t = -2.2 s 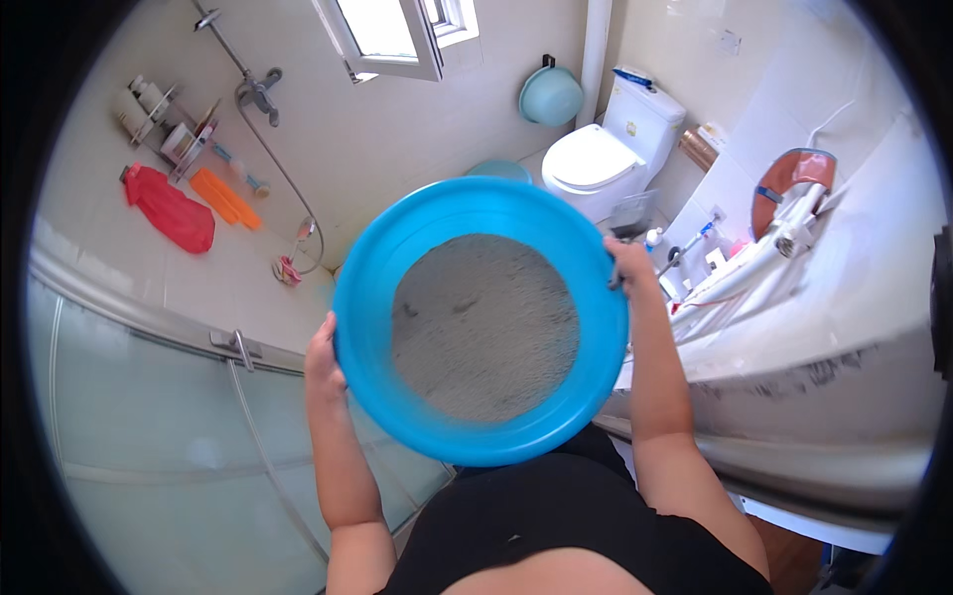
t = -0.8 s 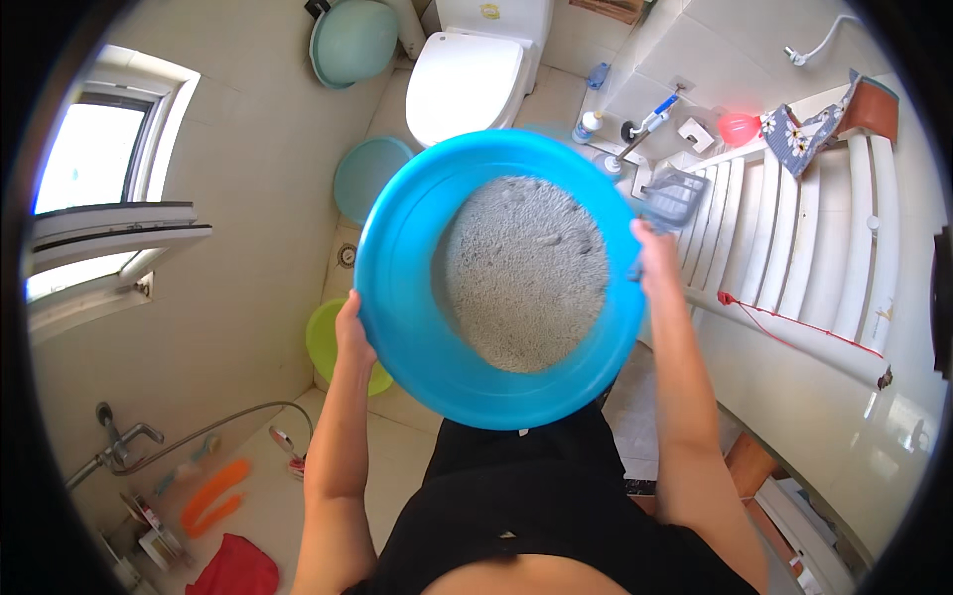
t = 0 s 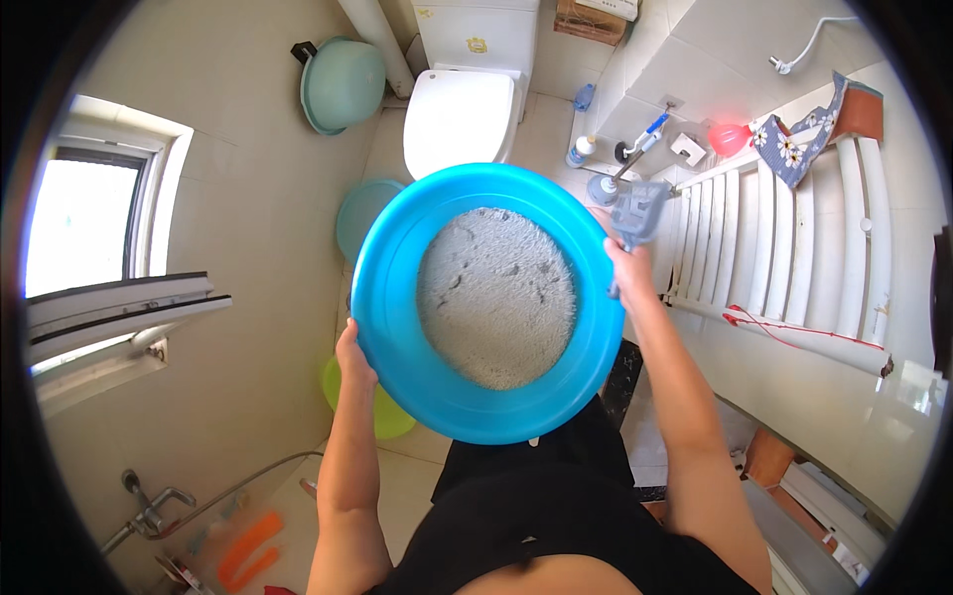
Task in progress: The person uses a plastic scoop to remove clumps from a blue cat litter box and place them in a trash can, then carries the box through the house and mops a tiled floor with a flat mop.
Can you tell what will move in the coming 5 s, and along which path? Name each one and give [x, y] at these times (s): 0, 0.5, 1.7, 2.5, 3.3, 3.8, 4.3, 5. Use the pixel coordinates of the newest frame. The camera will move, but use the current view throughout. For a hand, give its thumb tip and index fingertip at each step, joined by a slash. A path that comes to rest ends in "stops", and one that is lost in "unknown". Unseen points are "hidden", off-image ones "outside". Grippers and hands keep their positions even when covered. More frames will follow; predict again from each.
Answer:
blue round litter basin: [490, 303] [501, 249] [425, 139] [451, 138] [454, 118] stops
gray slotted litter scoop: [637, 217] [641, 186] [623, 268] [596, 220] [511, 90] [495, 118] [472, 115] [427, 108]
pink pedal trash can with lid: hidden hidden [572, 227] [572, 142] stops
left hand: [355, 312]/[377, 303] [375, 228]/[391, 234] [333, 123]/[340, 129] [355, 126]/[362, 132] [400, 137]/[405, 137] [426, 201]/[433, 201] [418, 206]/[424, 206] [418, 208]/[424, 207]
right hand: [608, 232]/[612, 235] [617, 198]/[615, 209] [603, 264]/[602, 276] [580, 238]/[583, 246] [525, 97]/[525, 103] [511, 121]/[512, 126] [484, 121]/[484, 125] [443, 117]/[444, 123]

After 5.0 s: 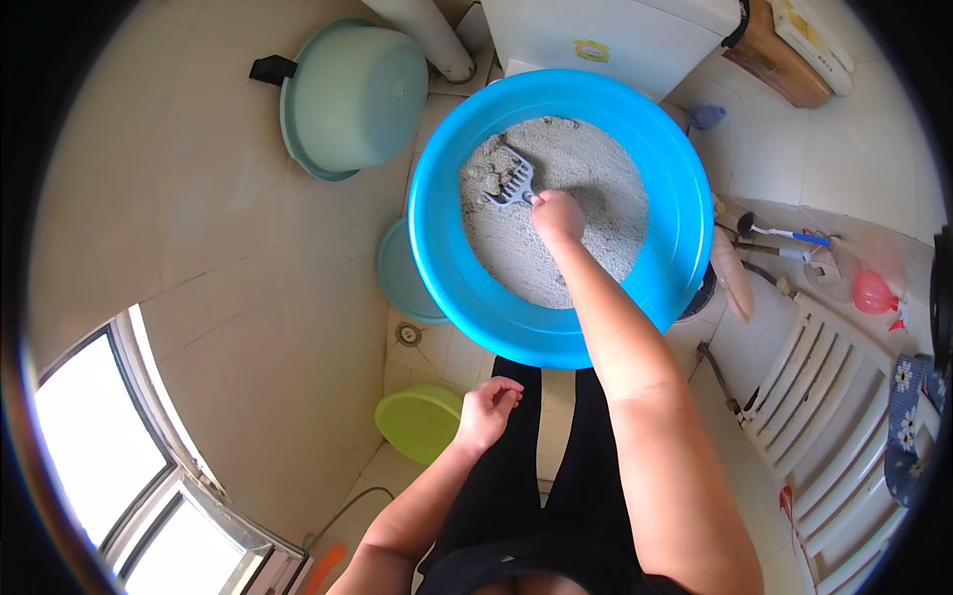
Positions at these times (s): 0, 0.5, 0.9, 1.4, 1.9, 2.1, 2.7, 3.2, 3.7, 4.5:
gray slotted litter scoop: [511, 178] [555, 186] [571, 196] [619, 243] [687, 313] [686, 304] [690, 330] [601, 279] [581, 289] [576, 253]
left hand: [512, 391]/[519, 388] [507, 389]/[515, 386] [508, 380]/[516, 378] [487, 338]/[492, 337] [471, 318]/[477, 318] [476, 323]/[483, 325] [467, 325]/[473, 324] [470, 347]/[478, 346] [473, 349]/[481, 350] [477, 355]/[484, 355]
right hand: [537, 200]/[538, 207] [588, 215]/[587, 222] [602, 233]/[599, 240] [633, 294]/[624, 300] [688, 348]/[684, 353] [686, 321]/[682, 322] [701, 374]/[690, 371] [630, 315]/[631, 313] [603, 300]/[604, 305] [603, 278]/[599, 281]

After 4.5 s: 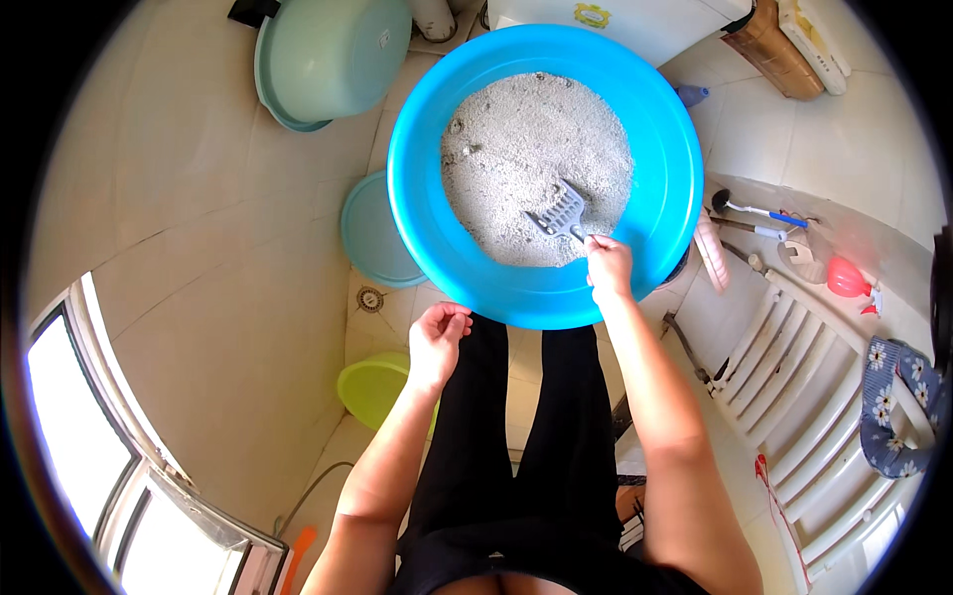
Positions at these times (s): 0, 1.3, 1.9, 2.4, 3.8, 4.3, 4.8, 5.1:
gray slotted litter scoop: [560, 213] [514, 172] [508, 160] [483, 160] [478, 166] [462, 170] [471, 184] [469, 182]
right hand: [587, 238]/[582, 241] [542, 190]/[538, 191] [555, 181]/[550, 183] [520, 165]/[521, 171] [517, 177]/[517, 174] [512, 176]/[509, 174] [520, 188]/[518, 187] [515, 184]/[516, 184]

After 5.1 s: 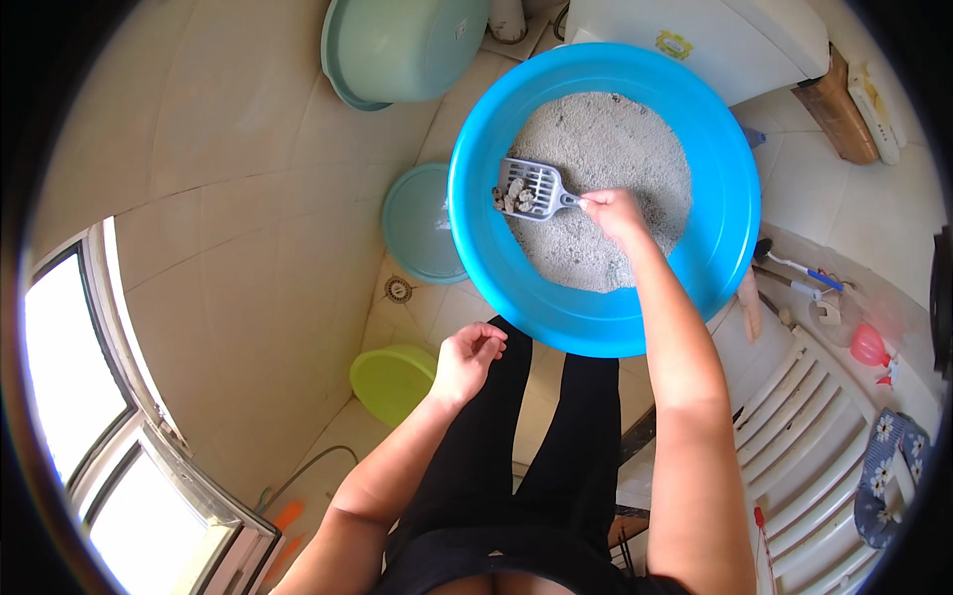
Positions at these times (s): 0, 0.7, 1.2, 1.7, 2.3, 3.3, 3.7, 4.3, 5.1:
gray slotted litter scoop: [533, 192] [597, 184] [706, 301] [695, 310] [719, 306] [640, 178] [570, 179] [552, 199] [590, 186]
left hand: [496, 339]/[503, 338] [503, 313]/[511, 313] [529, 303]/[535, 304] [534, 298]/[538, 300] [495, 275]/[501, 274] [488, 309]/[493, 307] unknown
right hand: [579, 203]/[579, 202] [636, 228]/[629, 225] [706, 358]/[696, 353] [691, 322]/[690, 322] [719, 365]/[716, 358] [682, 195]/[681, 190] [603, 195]/[601, 193] [582, 209]/[579, 207] [627, 227]/[619, 222]

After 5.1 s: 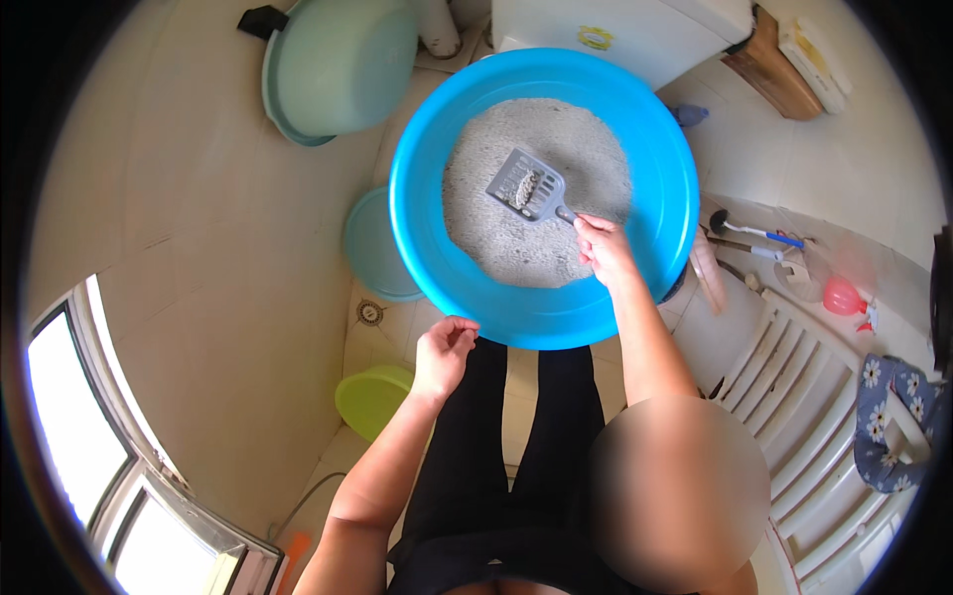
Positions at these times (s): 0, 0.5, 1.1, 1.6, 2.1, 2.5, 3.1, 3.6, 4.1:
gray slotted litter scoop: [530, 187] [575, 207] [655, 283] [660, 295] [670, 321] [726, 255] [574, 157] [583, 161] [631, 188]
left hand: [469, 331]/[475, 327] [487, 328]/[493, 325] [486, 304]/[492, 302] [479, 296]/[483, 296] [439, 293]/[446, 290] [434, 299]/[440, 296] [430, 286]/[407, 268] stops
right hand: [571, 220]/[563, 217] [612, 250]/[606, 245] [663, 339]/[653, 331] [660, 309]/[661, 307] [673, 365]/[671, 364] [735, 315]/[739, 303] [578, 196]/[579, 187] [621, 189]/[613, 179] [658, 182]/[659, 185]

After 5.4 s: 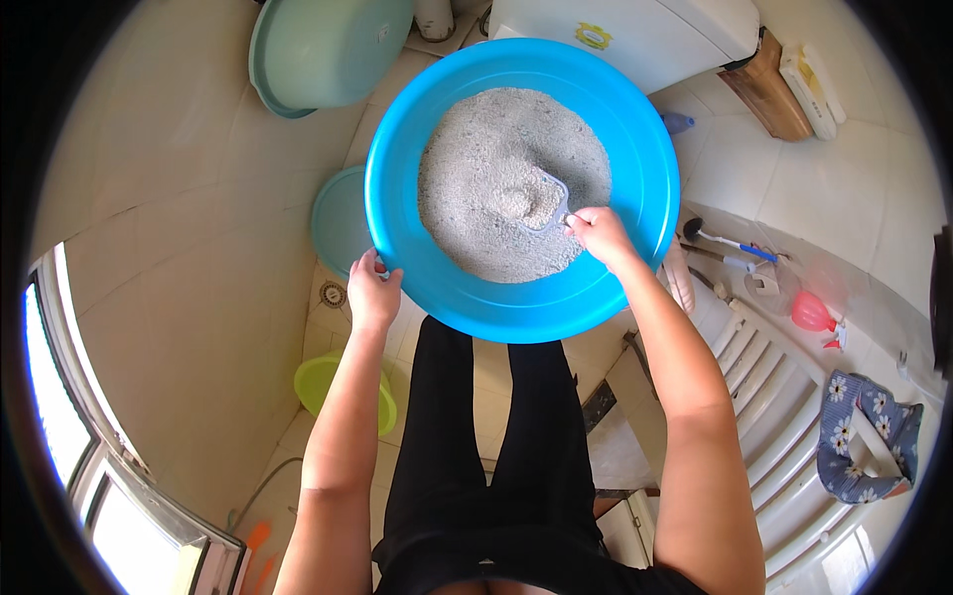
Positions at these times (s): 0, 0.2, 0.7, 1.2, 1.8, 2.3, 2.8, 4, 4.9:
gray slotted litter scoop: [539, 202] [521, 200] [513, 193] [532, 191] [643, 322] [630, 294] [652, 320] [522, 171] [548, 141]
left hand: [397, 273]/[377, 251] [395, 274]/[376, 251] [402, 270]/[396, 245] [421, 275]/[423, 257] [456, 273]/[460, 262] [440, 271]/[445, 259] [445, 278]/[448, 268] [388, 281]/[372, 246] [393, 275]/[375, 246]
right hand: [566, 221]/[566, 230] [556, 224]/[551, 236] [543, 223]/[538, 234] [559, 228]/[553, 237] [648, 360]/[637, 367] [632, 309]/[628, 311] [648, 356]/[636, 354] [534, 172]/[533, 174] [596, 145]/[594, 148]

